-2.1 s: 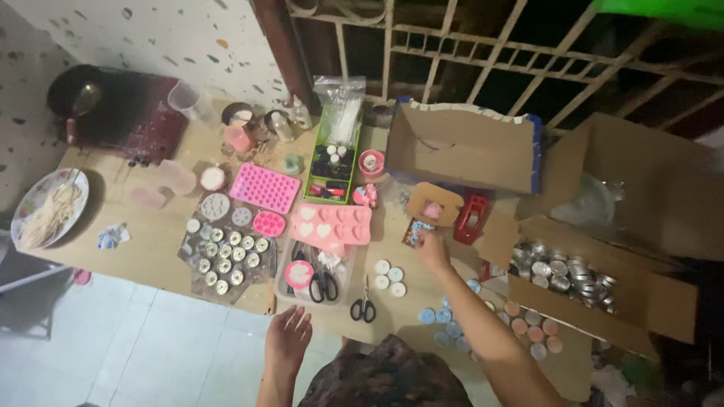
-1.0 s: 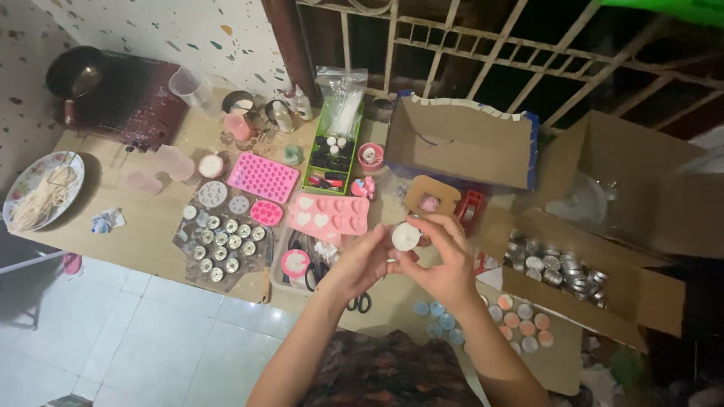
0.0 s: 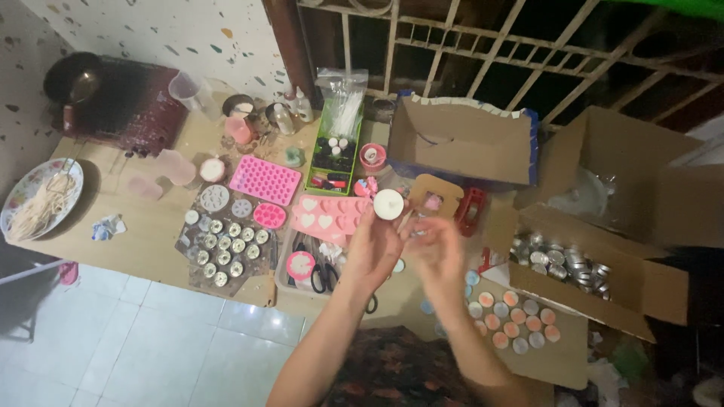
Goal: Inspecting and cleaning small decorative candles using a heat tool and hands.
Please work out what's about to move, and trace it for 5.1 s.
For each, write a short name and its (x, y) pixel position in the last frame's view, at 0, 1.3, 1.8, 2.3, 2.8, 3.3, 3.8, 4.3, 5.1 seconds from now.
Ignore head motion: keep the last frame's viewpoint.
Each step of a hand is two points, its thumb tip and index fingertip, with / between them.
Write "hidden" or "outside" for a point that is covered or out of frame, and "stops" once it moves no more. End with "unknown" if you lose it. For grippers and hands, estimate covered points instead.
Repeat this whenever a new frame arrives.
white tealight candle: (388, 205) (322, 232) (313, 252) (328, 253) (380, 224) (371, 219) (374, 217) (375, 220) (389, 206)
small blue wax heart: hidden hidden hidden hidden (384, 255) (361, 251) (362, 249) (362, 252) (381, 245)
left hand: (368, 205)/(390, 196) (312, 242)/(320, 228) (299, 257)/(314, 247) (312, 259)/(330, 247) (349, 227)/(372, 216) (336, 219)/(369, 210) (338, 215)/(376, 209) (342, 217)/(378, 214) (348, 211)/(386, 199)
right hand: (411, 247)/(419, 226) (431, 228)/(428, 228) (421, 235)/(419, 229) (409, 227)/(412, 224) (394, 254)/(391, 251) (427, 224)/(428, 219) (423, 228)/(418, 216) (426, 231)/(424, 225) (407, 240)/(404, 226)

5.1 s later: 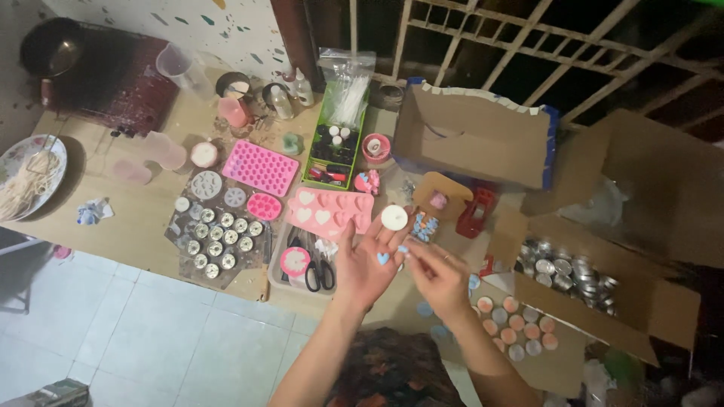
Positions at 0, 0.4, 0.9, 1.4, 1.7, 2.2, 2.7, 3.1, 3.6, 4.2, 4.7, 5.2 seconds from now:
white tealight candle: (394, 217) (418, 234) (386, 265) (339, 263) (346, 256) (369, 235) (384, 248) (425, 332) outside outside (325, 329) (340, 230)
small blue wax heart: (382, 259) (398, 278) (370, 303) (329, 300) (333, 294) (350, 278) (363, 291) (347, 401) outside outside (267, 360) (295, 271)
small blue wax star: (403, 249) (412, 279) (380, 300) hidden hidden hidden hidden hidden hidden hidden hidden hidden
small blue wax heart: hidden hidden hidden hidden hidden hidden hidden (372, 367) outside outside (279, 358) (306, 265)
left hand: (348, 220)/(391, 208) (359, 226)/(419, 217) (340, 261)/(388, 252) (298, 265)/(340, 254) (297, 257)/(345, 246) (306, 237)/(366, 222) (319, 246)/(384, 233) (366, 306)/(429, 315) outside outside (276, 310)/(323, 323) (290, 220)/(340, 227)
right hand: (411, 253)/(409, 239) (413, 289)/(418, 268) (384, 307)/(385, 297) (440, 240)/(443, 237) (426, 220)/(425, 211) (421, 217)/(422, 216) (427, 220)/(428, 218) (376, 372)/(377, 366) outside outside (411, 360)/(418, 352) (434, 250)/(430, 241)

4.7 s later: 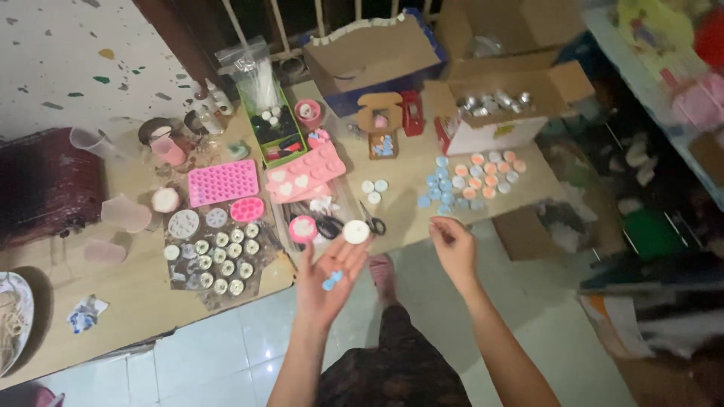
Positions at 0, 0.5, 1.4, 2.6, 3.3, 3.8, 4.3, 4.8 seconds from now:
white tealight candle: (356, 232) (319, 160) (336, 121) (362, 112) (360, 118) (374, 127) stops
small blue wax heart: (328, 285) (305, 205) (314, 163) (340, 166) (339, 172) (338, 169) (345, 166) (346, 168)
small blue wax heart: (336, 277) (311, 197) (321, 156) (347, 157) (346, 162) (346, 163) (354, 159) (355, 161)
round blue wax piece: hidden hidden hidden (356, 111) (354, 120) (367, 128) stops
left hand: (310, 241)/(352, 232) (277, 170)/(317, 160) (290, 129)/(330, 123) (320, 126)/(358, 117) (317, 132)/(356, 122) (324, 126)/(369, 129) (332, 126)/(373, 125) (334, 128)/(372, 127)
right hand: (432, 227)/(433, 220) (399, 175)/(392, 172) (383, 177)/(387, 161) (357, 120)/(354, 100) (366, 119)/(362, 105) (373, 139)/(372, 109) (372, 139)/(373, 104) (373, 141)/(371, 114)

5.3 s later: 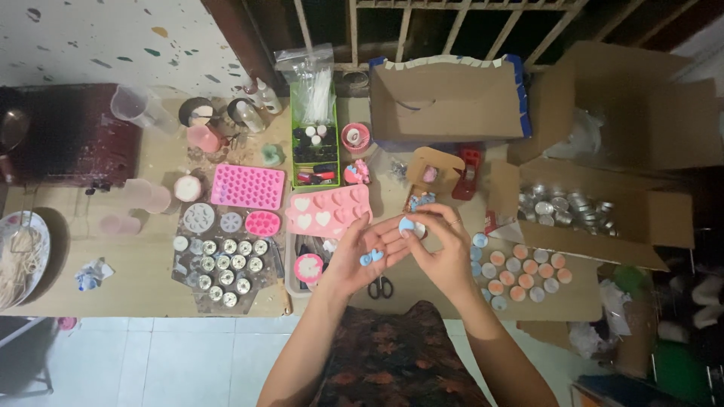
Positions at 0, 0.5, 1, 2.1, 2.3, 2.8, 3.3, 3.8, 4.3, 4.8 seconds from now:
white tealight candle: (414, 228) (411, 226) (409, 217) (410, 229) (442, 261) outside outside outside outside outside
pale blue tealight candle: hidden hidden hidden (449, 239) (459, 284) outside outside outside outside outside
small blue wax heart: (365, 260) (367, 259) (366, 253) (367, 274) (385, 300) outside outside outside outside outside
small blue wax heart: (377, 256) (378, 253) (378, 248) (380, 267) (401, 297) outside outside outside outside outside
round blue wax piece: (406, 225) (403, 227) (383, 235) (383, 252) (408, 281) outside outside outside outside outside
left hand: (366, 211)/(411, 219) (361, 209)/(410, 217) (353, 203)/(406, 212) (350, 223)/(405, 222) (377, 239)/(442, 253) (437, 404)/outside outside outside outside outside
right hand: (409, 230)/(413, 214) (400, 238)/(406, 216) (407, 237)/(415, 216) (437, 251)/(461, 228) (445, 296)/(476, 279) outside outside outside outside outside

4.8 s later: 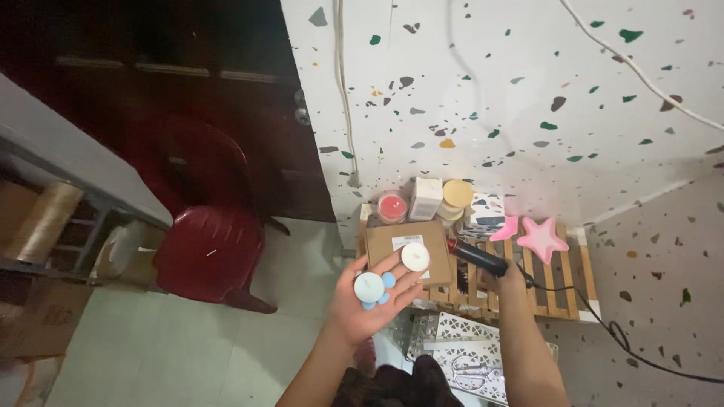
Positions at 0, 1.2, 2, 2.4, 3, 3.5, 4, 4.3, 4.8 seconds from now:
white tealight candle: (415, 257) (456, 263) (447, 273) (437, 270) (431, 269) stops
pale blue tealight candle: (369, 287) (410, 297) (397, 301) (388, 299) (382, 298) stops
small blue wax heart: (369, 304) (410, 315) (397, 320) (387, 318) (382, 317) stops
small blue wax heart: (384, 297) (425, 307) (413, 313) (403, 312) (397, 310) stops
round blue wax piece: (388, 280) (428, 288) (417, 294) (408, 292) (402, 291) stops
black corded heat gun: (480, 258) (600, 206) (543, 216) (530, 212) (515, 210) (505, 217) (501, 201) (508, 196) (513, 198)
left hand: (365, 256)/(412, 248) (399, 262)/(449, 254) (387, 265)/(440, 261) (379, 263)/(434, 259) (371, 263)/(428, 259) stops
right hand: (497, 259)/(495, 258) (561, 190)/(637, 157) (499, 195)/(573, 161) (481, 193)/(553, 157) (469, 191)/(542, 158) (459, 200)/(528, 165) (457, 186)/(519, 151) (463, 183)/(524, 146) (466, 186)/(534, 148)

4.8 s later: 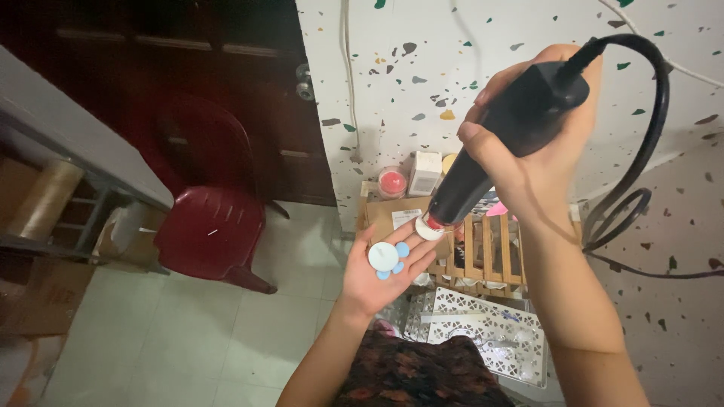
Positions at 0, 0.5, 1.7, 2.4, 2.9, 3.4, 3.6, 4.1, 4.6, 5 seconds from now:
black corded heat gun: (509, 137) (501, 149) (492, 142) (483, 143) (481, 141) (480, 139) (480, 137) (479, 138) (478, 139) (484, 138)
right hand: (466, 127)/(530, 85) (458, 138)/(524, 98) (450, 131)/(509, 89) (440, 131)/(496, 92) (438, 129)/(494, 92) (438, 125)/(492, 88) (436, 125)/(490, 87) (435, 126)/(491, 87) (433, 127)/(489, 88) (440, 131)/(499, 89)

